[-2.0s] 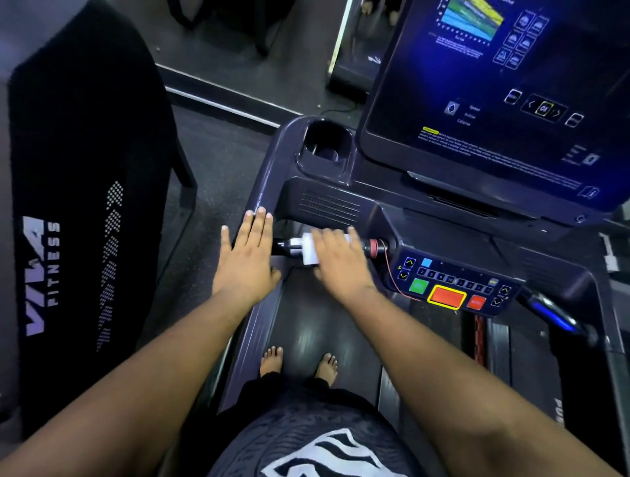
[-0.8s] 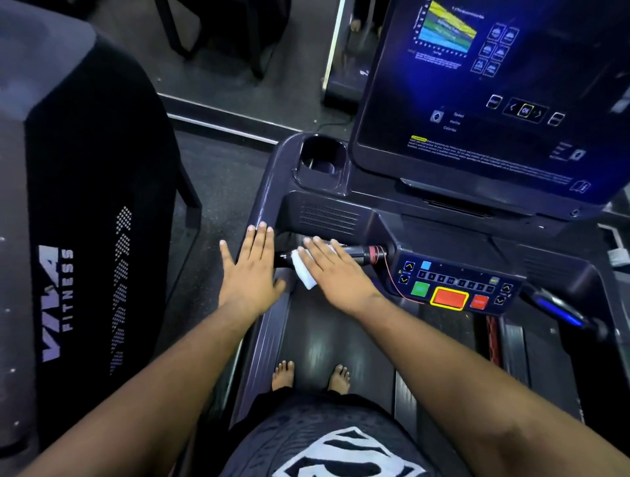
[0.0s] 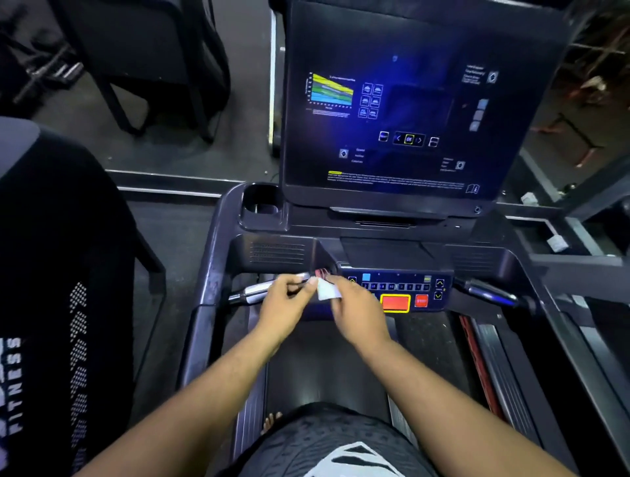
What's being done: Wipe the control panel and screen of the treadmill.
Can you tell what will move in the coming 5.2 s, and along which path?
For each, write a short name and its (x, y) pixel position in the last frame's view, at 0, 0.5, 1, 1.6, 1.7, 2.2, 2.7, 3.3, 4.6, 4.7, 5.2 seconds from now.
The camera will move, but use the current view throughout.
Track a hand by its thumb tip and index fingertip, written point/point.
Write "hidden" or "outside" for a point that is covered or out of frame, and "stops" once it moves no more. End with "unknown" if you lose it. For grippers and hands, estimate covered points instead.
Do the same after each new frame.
white cleaning wipe: (327, 288) (358, 278) (363, 259) (336, 243) (333, 239) (357, 244) (359, 245) (365, 253) (432, 257) (418, 263) (371, 288)
left hand: (318, 276)/(307, 285) (355, 272)/(359, 276) (352, 262)/(348, 261) (323, 270)/(318, 250) (322, 272)/(318, 249) (347, 269)/(331, 243) (349, 272)/(332, 245) (351, 270)/(332, 245) (384, 276)/(371, 249) (383, 276)/(371, 249) (357, 293)/(356, 254)
right hand: (333, 296)/(327, 276) (359, 297)/(359, 277) (368, 257)/(373, 244) (321, 267)/(330, 240) (318, 266)/(327, 237) (332, 261)/(344, 243) (334, 261)/(345, 243) (353, 284)/(352, 253) (409, 281)/(417, 254) (398, 292)/(404, 258) (353, 336)/(370, 286)

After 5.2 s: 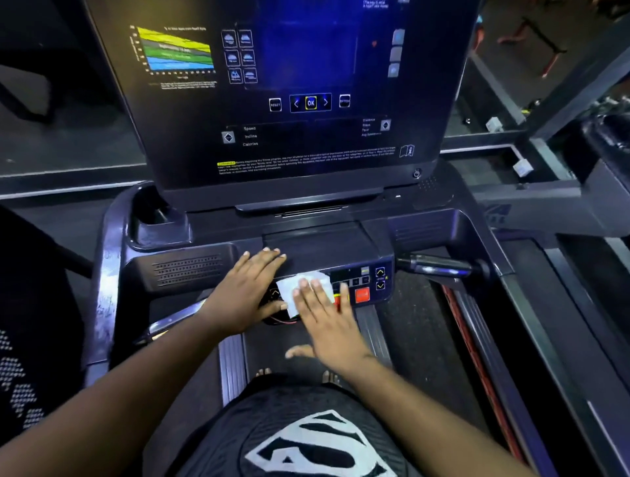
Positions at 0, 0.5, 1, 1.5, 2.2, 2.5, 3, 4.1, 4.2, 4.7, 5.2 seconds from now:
white cleaning wipe: (304, 292) (283, 297) (293, 302) (348, 291) (363, 279) (380, 282) (344, 298) (372, 245) (354, 256) (313, 259) (246, 194)
left hand: (285, 305)/(279, 256) (275, 325)/(269, 258) (275, 328)/(268, 256) (298, 321)/(291, 262) (307, 318)/(295, 261) (308, 320)/(295, 260) (299, 325)/(293, 262) (301, 324)/(294, 262) (300, 324)/(295, 262) (305, 255)/(299, 269) (242, 195)/(254, 196)
right hand: (289, 353)/(303, 289) (263, 362)/(283, 296) (276, 364)/(293, 299) (312, 345)/(345, 290) (326, 326)/(353, 271) (342, 328)/(371, 277) (329, 349)/(339, 296) (338, 270)/(357, 234) (330, 296)/(342, 245) (319, 260)/(308, 244) (250, 190)/(255, 159)

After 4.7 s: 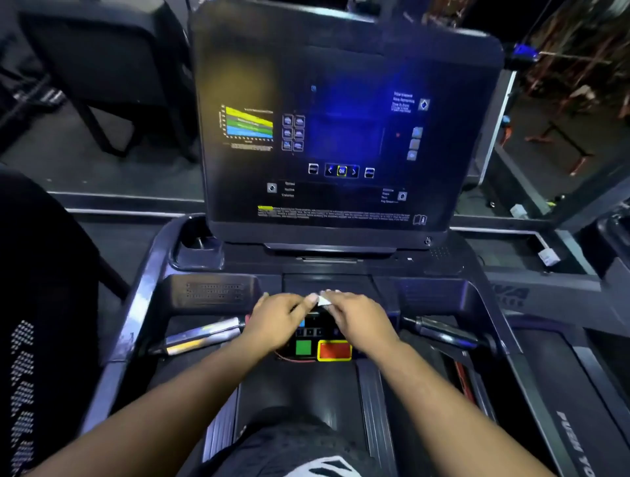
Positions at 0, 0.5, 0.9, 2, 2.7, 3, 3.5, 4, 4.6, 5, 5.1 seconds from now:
white cleaning wipe: (324, 300) (278, 233) (254, 162) (247, 45) (258, 28) (252, 112) (232, 100) (229, 60) (240, 136) (264, 193) (264, 150)
left hand: (317, 293)/(309, 308) (274, 233)/(284, 235) (236, 158)/(233, 154) (213, 102)/(197, 55) (213, 105)/(196, 55) (213, 114)/(196, 65) (200, 159)/(192, 115) (204, 179)/(194, 131) (206, 199)/(191, 145) (219, 203)/(205, 147) (228, 198)/(213, 139)
right hand: (329, 302)/(321, 286) (282, 230)/(291, 207) (264, 162)/(265, 147) (211, 116)/(235, 54) (219, 99)/(251, 33) (218, 180)/(247, 118) (212, 176)/(223, 107) (202, 137)/(220, 65) (216, 206)/(230, 141) (253, 252)/(256, 195) (249, 212)/(255, 151)

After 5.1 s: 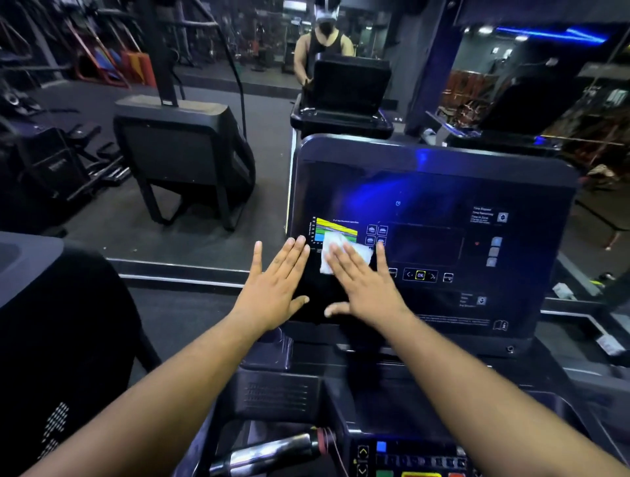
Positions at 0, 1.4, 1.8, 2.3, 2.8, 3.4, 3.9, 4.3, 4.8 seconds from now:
white cleaning wipe: (344, 254) (379, 314) (424, 182) (441, 166) (571, 177) (531, 201) (409, 208) (448, 223) (454, 244)
left hand: (306, 298)/(301, 245) (346, 273)/(347, 227) (364, 259)/(358, 207) (375, 242)/(362, 191) (403, 241)/(399, 190) (406, 251)/(401, 203) (370, 260)/(368, 208) (372, 270)/(360, 221) (366, 276)/(357, 228)
right hand: (326, 314)/(334, 253) (376, 374)/(376, 315) (378, 237)/(414, 180) (394, 217)/(430, 165) (506, 195)/(562, 176) (479, 238)/(522, 202) (363, 262)/(401, 208) (412, 274)/(441, 224) (402, 283)/(444, 245)

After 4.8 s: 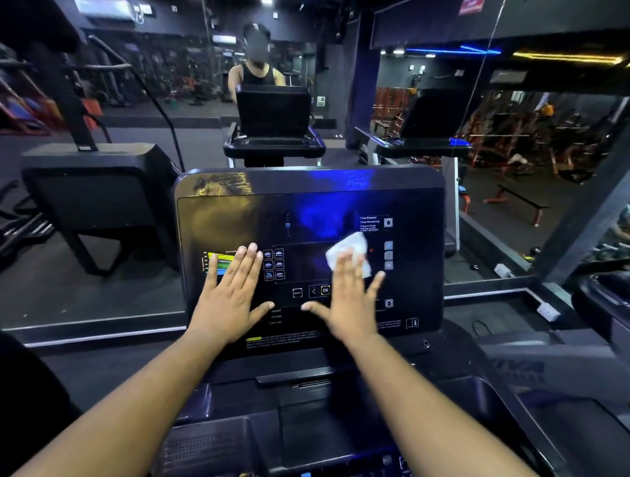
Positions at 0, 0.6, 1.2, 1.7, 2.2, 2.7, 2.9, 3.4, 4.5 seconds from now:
white cleaning wipe: (348, 255) (371, 278) (356, 268) (308, 321) (365, 317) (361, 290) (310, 302) (274, 316) (349, 331)
left hand: (270, 301)/(254, 255) (287, 312)/(275, 266) (293, 320)/(282, 272) (289, 323)/(279, 277) (289, 340)/(280, 292) (278, 335)/(266, 286) (268, 333)/(254, 285) (235, 340)/(218, 291) (283, 383)/(280, 329)
right hand: (303, 302)/(344, 257) (358, 313)/(389, 267) (342, 288)/(370, 260) (304, 351)/(314, 308) (350, 340)/(381, 308) (344, 312)/(375, 283) (309, 329)/(324, 283) (275, 350)/(277, 300) (340, 358)/(352, 315)

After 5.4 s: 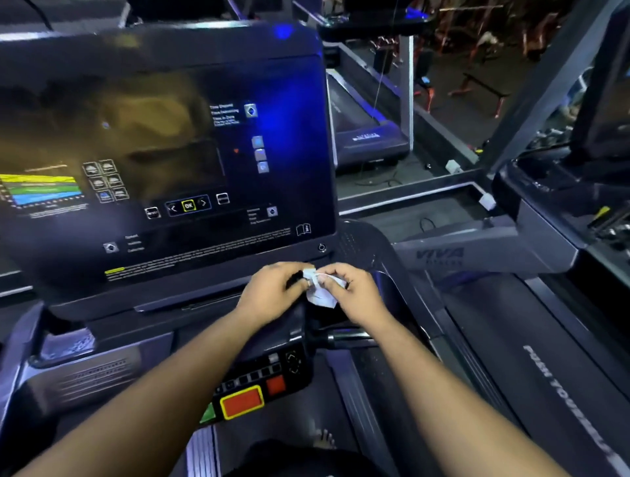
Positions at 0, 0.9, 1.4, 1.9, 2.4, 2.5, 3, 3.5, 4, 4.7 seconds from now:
white cleaning wipe: (323, 288) (334, 338) (319, 331) (327, 333) (338, 325) (337, 332) (352, 338) (351, 339) (344, 335) (402, 414)
left hand: (309, 280)/(313, 265) (319, 347)/(319, 306) (317, 345)/(313, 304) (317, 346)/(314, 304) (317, 347)/(314, 303) (317, 346)/(314, 304) (317, 346)/(315, 305) (316, 346)/(314, 307) (318, 346)/(316, 305) (391, 409)/(392, 410)
right hand: (321, 278)/(317, 276) (345, 326)/(343, 323) (325, 344)/(323, 330) (337, 345)/(333, 327) (326, 337)/(341, 329) (319, 335)/(338, 330) (331, 373)/(350, 325) (333, 365)/(349, 322) (360, 363)/(345, 333) (408, 421)/(406, 401)

